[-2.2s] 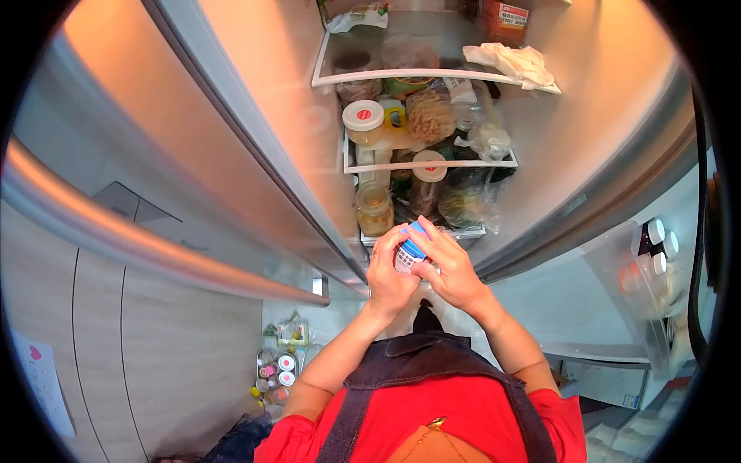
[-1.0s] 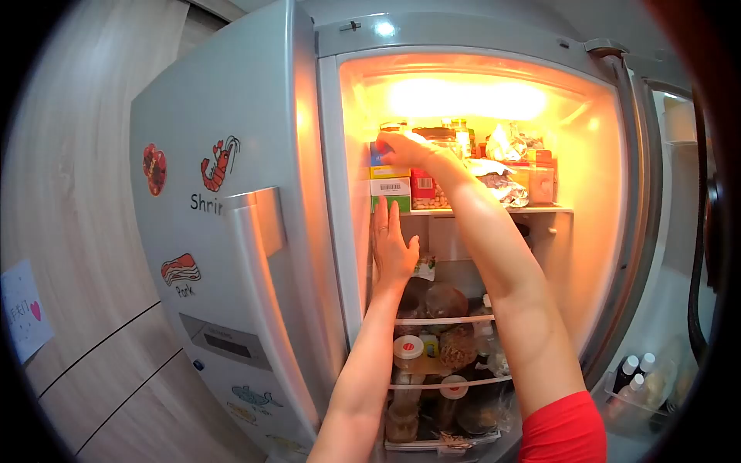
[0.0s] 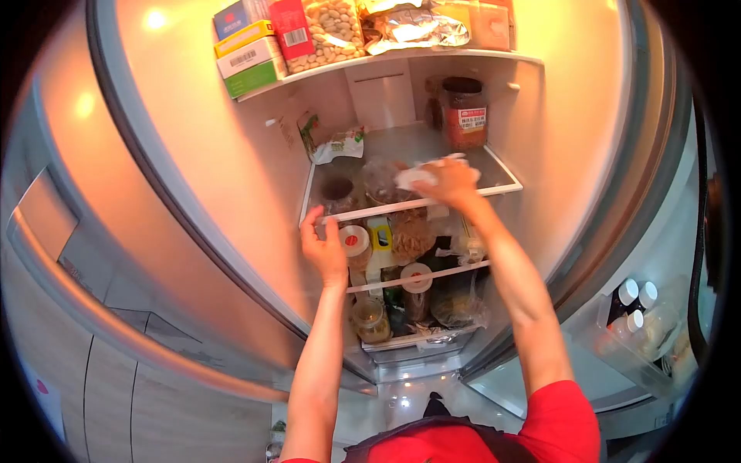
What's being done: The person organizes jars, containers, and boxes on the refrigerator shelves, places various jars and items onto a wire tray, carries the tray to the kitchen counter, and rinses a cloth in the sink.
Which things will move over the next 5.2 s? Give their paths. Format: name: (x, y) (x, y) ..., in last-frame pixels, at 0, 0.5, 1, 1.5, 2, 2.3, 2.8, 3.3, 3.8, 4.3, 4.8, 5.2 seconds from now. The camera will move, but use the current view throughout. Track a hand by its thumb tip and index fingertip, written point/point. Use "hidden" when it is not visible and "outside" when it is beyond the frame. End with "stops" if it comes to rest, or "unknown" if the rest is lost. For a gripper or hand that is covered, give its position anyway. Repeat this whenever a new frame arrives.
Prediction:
white cloth: (426, 175) (342, 207) (451, 228) (405, 329) (449, 377) (488, 396) (562, 428) outside outside (338, 460) (340, 429) (302, 450)
right refrigerator door: (654, 266) (654, 266) (654, 266) (654, 266) (654, 266) (631, 283) (627, 253) (647, 308) (577, 371) (458, 314) (442, 293) (508, 282)
left hand: (331, 220)/(322, 209) (322, 226)/(310, 210) (367, 267)/(373, 248) (397, 314)/(408, 297) (449, 366)/(462, 354) (495, 390)/(510, 376) (578, 435)/(591, 410) outside outside outside/(320, 457) (322, 432)/(322, 410) (276, 459)/(282, 432)
right hand: (410, 189)/(420, 168) (355, 224)/(347, 199) (453, 240)/(456, 220) (448, 361)/(453, 339) (619, 406)/(624, 400) (665, 395)/(669, 393) (676, 370)/(673, 361) unknown

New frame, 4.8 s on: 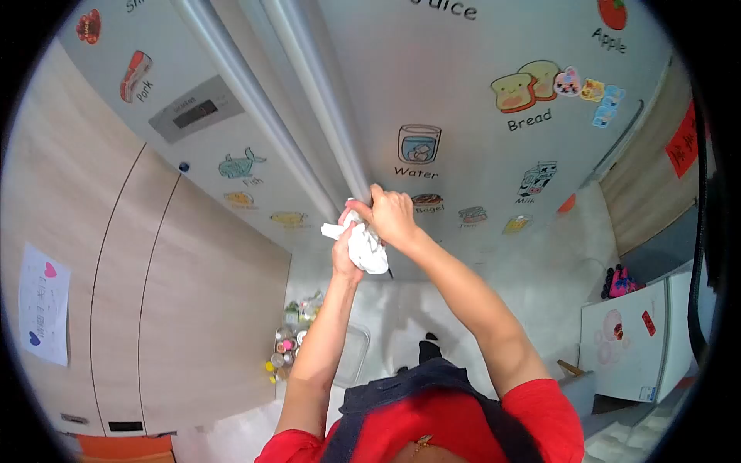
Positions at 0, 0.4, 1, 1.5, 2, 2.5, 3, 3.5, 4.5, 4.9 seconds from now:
white cloth: (364, 243) (320, 277) (328, 377) (298, 394) (334, 365) (344, 350) stops
right refrigerator door: (469, 122) (518, 197) stops
left hand: (351, 222)/(353, 204) (294, 267)/(305, 244) (292, 376)/(298, 362) (267, 395)/(275, 385) (300, 377)/(304, 374) (297, 383)/(295, 383) (297, 380)/(295, 380) (297, 383)/(295, 383) (295, 378)/(294, 380) (293, 378)/(293, 379)
right hand: (348, 205)/(374, 203) (383, 243)/(394, 253) (316, 346)/(318, 349) (275, 398)/(272, 388) (311, 361)/(313, 357) (324, 353)/(323, 347) (304, 326)/(301, 323) (318, 335)/(311, 331) (298, 336)/(296, 330) (299, 329)/(302, 326)

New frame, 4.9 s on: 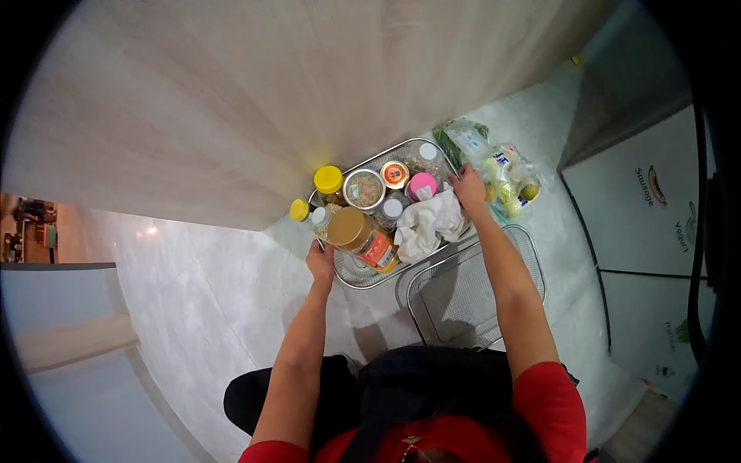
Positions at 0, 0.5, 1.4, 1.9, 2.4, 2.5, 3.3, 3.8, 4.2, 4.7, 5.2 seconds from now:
white cloth: (430, 225) (428, 224) (457, 243) (452, 214) (443, 216) (441, 216) (427, 186) (420, 175) (406, 194) (403, 220) (390, 240)
wire tray with jars: (388, 213) (389, 215) (402, 203) (398, 202) (394, 212) (394, 210) (380, 190) (376, 193) (363, 204) (356, 211) (363, 211)
left hand: (330, 242)/(326, 242) (327, 243)/(326, 242) (333, 242)/(333, 238) (335, 244)/(336, 245) (333, 252)/(332, 255) (334, 251)/(332, 252) (329, 241)/(330, 244) (336, 258)/(341, 266) (324, 259)/(322, 265) (297, 241)/(297, 247) (302, 206)/(299, 212)
right hand: (451, 173)/(462, 176) (448, 181)/(459, 185) (490, 187)/(501, 186) (462, 156)/(471, 157) (462, 170)/(472, 171) (461, 169)/(471, 168) (432, 144)/(439, 142) (404, 141)/(412, 137) (401, 160)/(408, 157) (411, 184)/(421, 184) (426, 218)/(434, 223)

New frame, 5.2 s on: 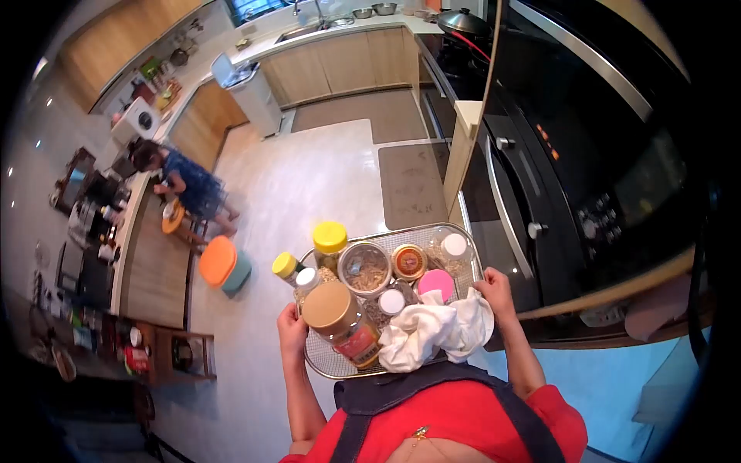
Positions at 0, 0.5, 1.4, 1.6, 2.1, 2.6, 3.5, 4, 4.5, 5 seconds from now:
white cloth: (435, 331) (433, 340) (423, 341) (424, 342) (429, 329) (430, 302) (469, 371) (466, 405) (479, 407) (474, 399)
wire tray with jars: (390, 301) (399, 305) (394, 304) (391, 307) (397, 297) (385, 281) (392, 273) (418, 266) stops
left hand: (310, 308)/(307, 316) (326, 298)/(322, 299) (323, 284)/(323, 280) (320, 300)/(318, 298) (326, 292)/(323, 291) (319, 308)/(318, 303) (334, 302)/(333, 299) (395, 382)/(402, 354) (470, 394)/(479, 384) (460, 388)/(453, 379)
right hand: (479, 287)/(491, 290) (479, 310)/(486, 313) (476, 324)/(481, 331) (475, 321)/(481, 327) (477, 301)/(484, 308) (463, 253)/(472, 257) (489, 385)/(496, 372) (488, 416)/(487, 400) (501, 419)/(505, 409) (496, 404)/(503, 401)

